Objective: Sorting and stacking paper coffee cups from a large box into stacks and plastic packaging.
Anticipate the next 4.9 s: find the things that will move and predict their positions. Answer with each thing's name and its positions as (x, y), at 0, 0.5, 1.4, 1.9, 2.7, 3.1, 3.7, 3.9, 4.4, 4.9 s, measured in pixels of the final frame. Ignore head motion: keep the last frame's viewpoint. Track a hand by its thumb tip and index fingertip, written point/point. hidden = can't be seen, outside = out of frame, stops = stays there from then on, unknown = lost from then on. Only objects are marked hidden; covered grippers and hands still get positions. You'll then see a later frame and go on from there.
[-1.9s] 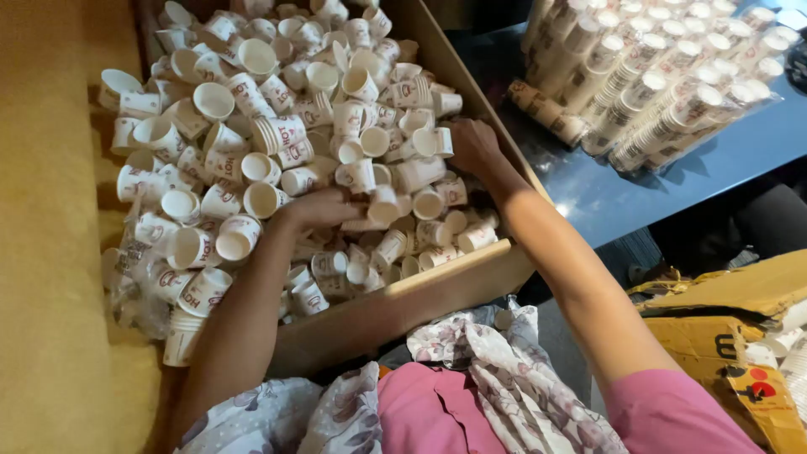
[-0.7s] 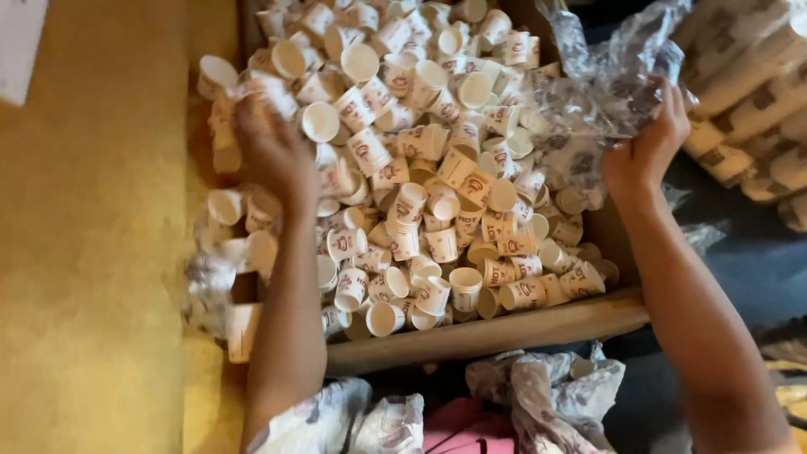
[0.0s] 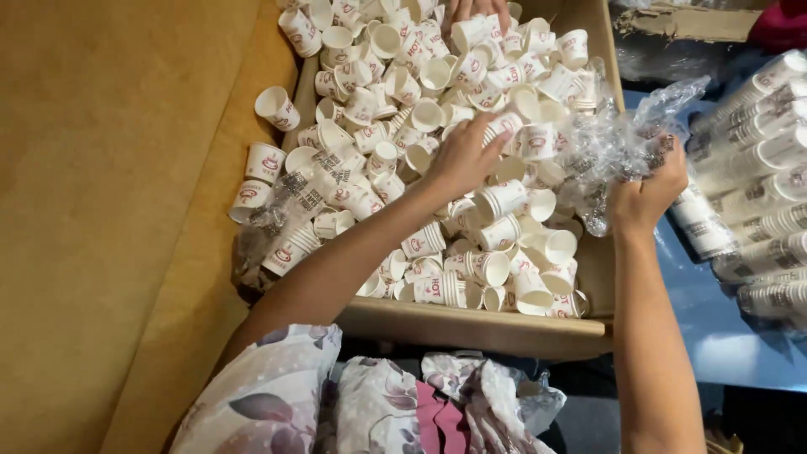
tall stack of paper cups: (502, 129) (347, 52) (432, 88) (241, 157) (201, 240) (233, 250) (240, 270) (249, 277) (296, 302) (326, 318)
crumpled bunch of clear plastic sleeves: (620, 145) (633, 150) (595, 144) (469, 109) hidden hidden hidden hidden hidden hidden
white paper cup: hidden hidden hidden hidden hidden (365, 277) (325, 296) (321, 300) (331, 312) hidden
left hand: (511, 137)/(500, 117) (357, 64)/(328, 46) (432, 99)/(431, 66) (247, 155)/(228, 130) (230, 259)/(216, 238) (236, 263)/(223, 237) (238, 277)/(229, 255) (245, 278)/(243, 258) (297, 302)/(303, 288) (330, 323)/(329, 297)
right hand: (638, 150)/(638, 136) (652, 149)/(653, 138) (615, 144)/(610, 130) (518, 80)/(516, 40) (345, 276)/(332, 278) (371, 283)/(363, 259) (322, 302)/(322, 293) (313, 294)/(323, 301) (330, 330)/(317, 305) (340, 336)/(329, 313)

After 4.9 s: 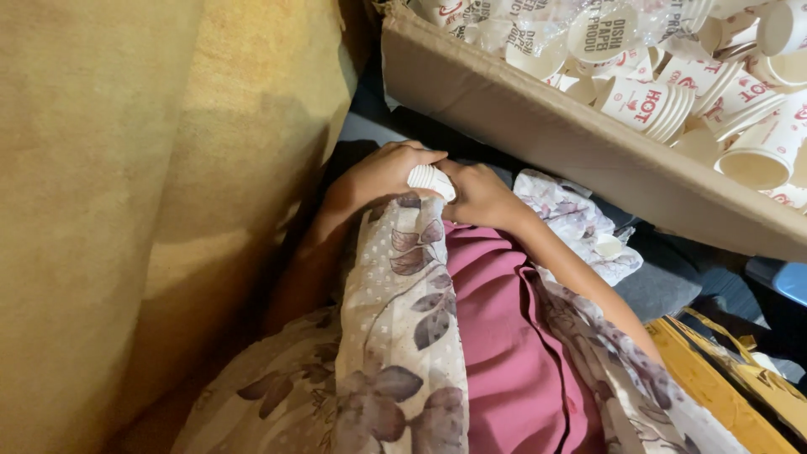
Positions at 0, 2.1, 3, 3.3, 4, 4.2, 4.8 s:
tall stack of paper cups: (431, 182) (563, 15) (524, 79) (527, 56) (512, 63) (518, 66) (523, 81)
white paper cup: hidden hidden outside outside (531, 25) hidden hidden
left hand: (436, 194)/(443, 155) (565, 22)/outside (529, 37)/(540, 29) (535, 58)/(539, 4) (532, 47)/outside (539, 43)/outside (549, 64)/(557, 17)

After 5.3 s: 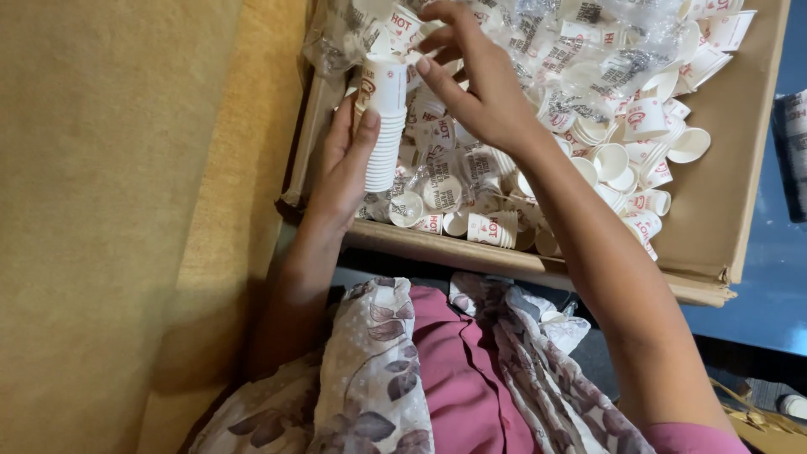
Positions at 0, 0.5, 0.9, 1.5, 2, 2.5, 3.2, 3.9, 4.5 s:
tall stack of paper cups: (382, 124) (396, 132) (398, 135) (400, 132) (400, 122) (392, 112) (407, 122) (424, 127) (423, 108)
white paper cup: hidden (465, 27) (404, 86) (408, 89) hidden hidden hidden hidden hidden
white paper cup: hidden hidden hidden (443, 76) (413, 65) (400, 53) hidden hidden hidden
white paper cup: hidden hidden hidden hidden (455, 144) (451, 147) (424, 60) (443, 75) hidden
left hand: (367, 112)/(376, 86) (387, 122)/(392, 94) (394, 125)/(394, 87) (395, 129)/(391, 85) (395, 134)/(385, 88) (379, 127)/(363, 78) (394, 137)/(388, 87) (398, 142)/(395, 90) (408, 135)/(410, 86)
right hand: (421, 75)/(417, 35) (445, 59)/(459, 17) (418, 74)/(410, 59) (436, 119)/(438, 64) (424, 100)/(397, 77) (455, 171)/(433, 134) (447, 63)/(419, 40) (440, 90)/(445, 73) (452, 82)/(476, 21)

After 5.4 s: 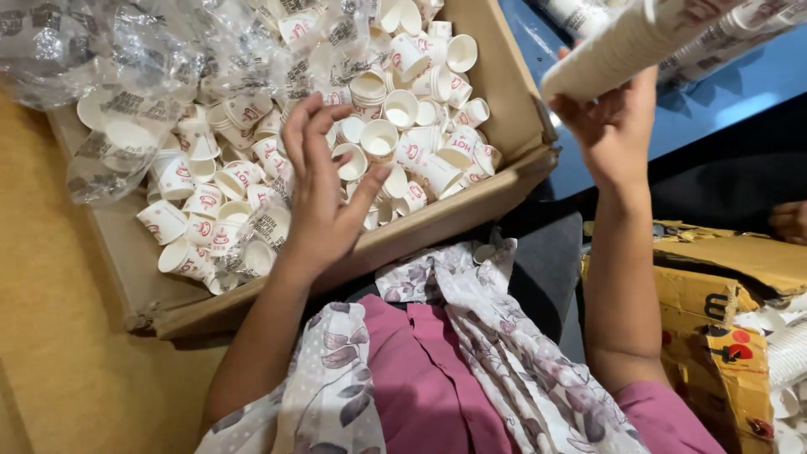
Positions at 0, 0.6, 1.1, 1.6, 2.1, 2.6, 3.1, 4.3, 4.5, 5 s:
tall stack of paper cups: (637, 40) (638, 49) (635, 54) (644, 40) (665, 22) (665, 22) (665, 22) (665, 22) (672, 23) (720, 75)
clear printed plastic sleeve: hidden hidden (351, 20) (341, 53) (454, 24) (517, 13) (509, 51) (618, 30) (621, 27) (656, 84)
left hand: (389, 165)/(335, 100) (418, 93)/(414, 79) (364, 44)/(343, 10) outside outside (492, 52)/(481, 53) (532, 106)/(543, 62) (579, 47)/(592, 36) (577, 56)/(579, 54) (598, 115)/(599, 112)
right hand: (549, 105)/(609, 37) (573, 90)/(625, 63) (578, 94)/(642, 60) (584, 88)/(661, 53) (579, 74)/(579, 74) (591, 53)/(571, 51) (611, 65)/(608, 47) (626, 55)/(626, 54) (604, 75)/(609, 66) (634, 128)/(645, 125)

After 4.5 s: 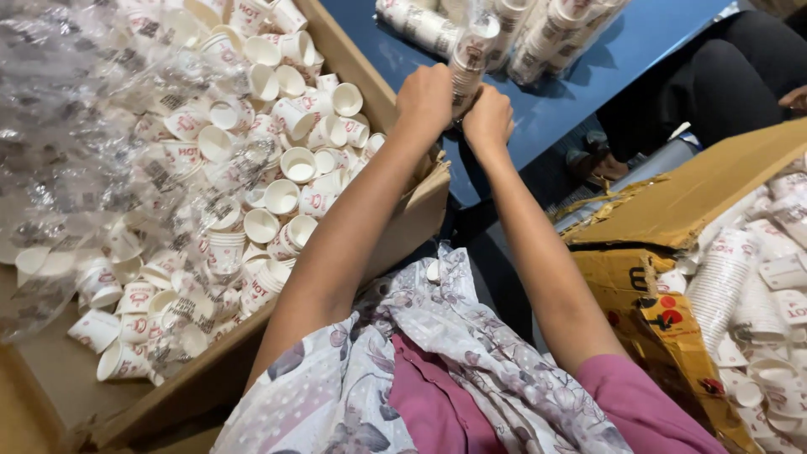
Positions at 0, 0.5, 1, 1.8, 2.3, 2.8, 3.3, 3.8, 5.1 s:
tall stack of paper cups: (468, 66) (521, 100) (551, 164) (508, 241) (471, 251) (444, 266) (441, 266) (450, 264) (470, 291)
clear printed plastic sleeve: (470, 58) (516, 99) (541, 165) (495, 241) (461, 250) (433, 267) (430, 266) (440, 265) (463, 292)
left hand: (442, 90)/(444, 87) (477, 135)/(477, 132) (482, 166)/(485, 156) (456, 194)/(454, 187) (460, 202)/(467, 206) (442, 201)/(462, 216) (450, 214)/(455, 224) (434, 209)/(447, 218) (466, 234)/(470, 247)
right hand: (472, 99)/(474, 91) (511, 139)/(520, 135) (515, 151)/(506, 152) (506, 183)/(491, 188) (499, 192)/(488, 197) (459, 207)/(460, 207) (459, 198)/(461, 198) (457, 203)/(458, 209) (480, 215)/(479, 213)

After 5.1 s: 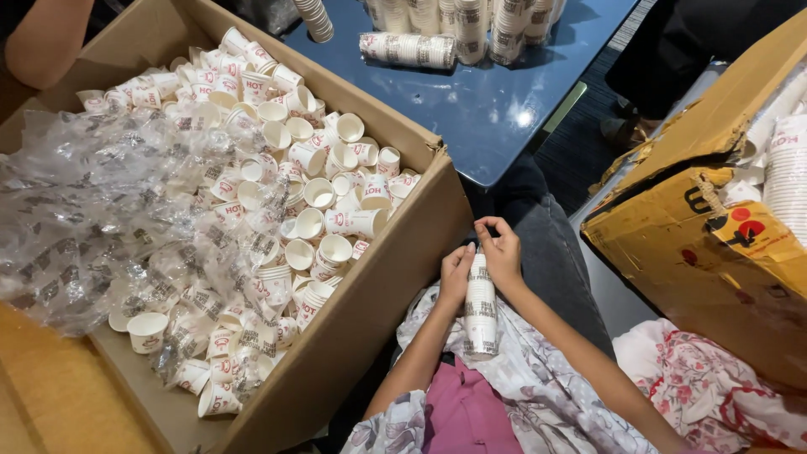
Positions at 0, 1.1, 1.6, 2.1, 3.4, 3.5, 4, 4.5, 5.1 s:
tall stack of paper cups: (480, 305) (576, 131) (484, 119) (398, 108) stops
clear printed plastic sleeve: (480, 305) (576, 131) (484, 119) (398, 108) stops
white paper cup: hidden hidden hidden hidden (168, 244) (159, 246) (174, 230) (172, 212) (163, 229)
short stack of paper cups: hidden hidden hidden hidden hidden hidden hidden (137, 154) (146, 210)
left hand: (473, 247)/(481, 259) (472, 222)/(487, 216) (485, 231)/(495, 220) (377, 261)/(393, 245) (152, 253)/(153, 239) (142, 254)/(142, 241) (160, 233)/(155, 220) (168, 221)/(161, 196) (143, 224)/(145, 201)
right hand: (476, 227)/(476, 225) (528, 132)/(565, 108) unknown

